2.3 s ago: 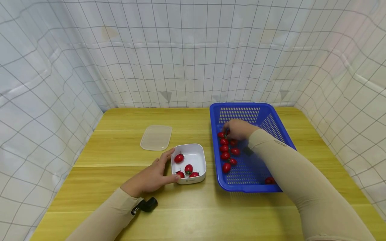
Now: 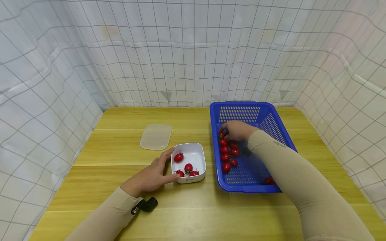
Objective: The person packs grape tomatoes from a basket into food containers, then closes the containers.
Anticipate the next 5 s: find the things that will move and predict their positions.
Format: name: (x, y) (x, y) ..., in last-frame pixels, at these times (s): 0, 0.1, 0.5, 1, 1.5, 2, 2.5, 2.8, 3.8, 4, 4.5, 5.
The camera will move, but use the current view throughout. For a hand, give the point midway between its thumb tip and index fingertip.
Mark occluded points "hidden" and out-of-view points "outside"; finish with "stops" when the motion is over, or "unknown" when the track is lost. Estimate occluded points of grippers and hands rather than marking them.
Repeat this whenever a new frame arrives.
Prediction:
red grape tomato: (221, 135) (221, 135) (221, 135) (221, 134) (221, 134) (221, 134) (222, 133) (222, 129) (195, 126) (190, 129) (188, 133) (188, 136)
right hand: (216, 136) (216, 136) (216, 136) (216, 136) (215, 136) (214, 137) (214, 135) (214, 131) (189, 132) (184, 134) (181, 137) (181, 139)

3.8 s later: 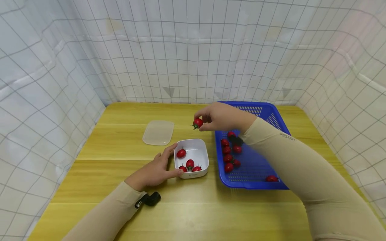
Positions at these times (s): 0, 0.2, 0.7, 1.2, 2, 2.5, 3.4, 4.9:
red grape tomato: (198, 123) (193, 126) (191, 130) (191, 132) (192, 135) (193, 138) (193, 140) (198, 155)
right hand: (192, 128) (187, 131) (184, 133) (184, 136) (186, 139) (186, 141) (187, 143) (225, 132)

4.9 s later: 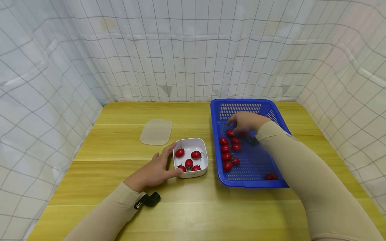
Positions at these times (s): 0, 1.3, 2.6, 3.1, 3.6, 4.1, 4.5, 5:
red grape tomato: (230, 133) (209, 123) (196, 136) (195, 138) (194, 139) (194, 142) stops
right hand: (223, 130) (202, 126) (189, 139) (188, 141) (188, 142) (187, 145) stops

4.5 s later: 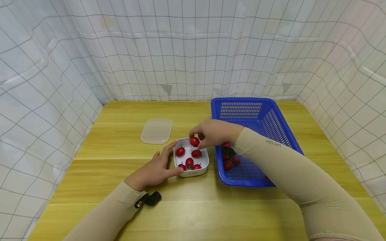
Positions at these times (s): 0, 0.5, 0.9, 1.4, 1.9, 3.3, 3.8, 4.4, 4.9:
red grape tomato: (194, 141) (194, 142) (195, 142) (195, 143) (195, 144) (194, 143) (191, 145) (187, 155) (187, 155)
right hand: (187, 145) (187, 145) (187, 145) (188, 145) (188, 146) (187, 145) (184, 145) (220, 115) (241, 136)

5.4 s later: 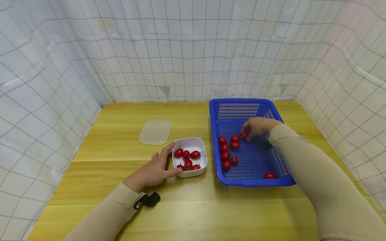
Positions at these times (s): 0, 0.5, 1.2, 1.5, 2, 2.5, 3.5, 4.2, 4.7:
red grape tomato: (245, 136) (230, 122) (187, 141) (186, 141) (188, 153) stops
right hand: (240, 138) (223, 127) (181, 145) (179, 145) (179, 134) (224, 134) (229, 142) (227, 139) (226, 139)

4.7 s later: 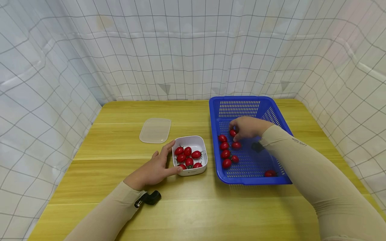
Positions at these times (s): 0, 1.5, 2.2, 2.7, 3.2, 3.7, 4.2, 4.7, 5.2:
red grape tomato: (233, 133) (231, 120) (203, 122) (191, 128) (187, 132) (185, 145) (190, 148) stops
right hand: (226, 137) (222, 125) (194, 126) (183, 133) (179, 137) (177, 136) (216, 124) (231, 143) (228, 144)

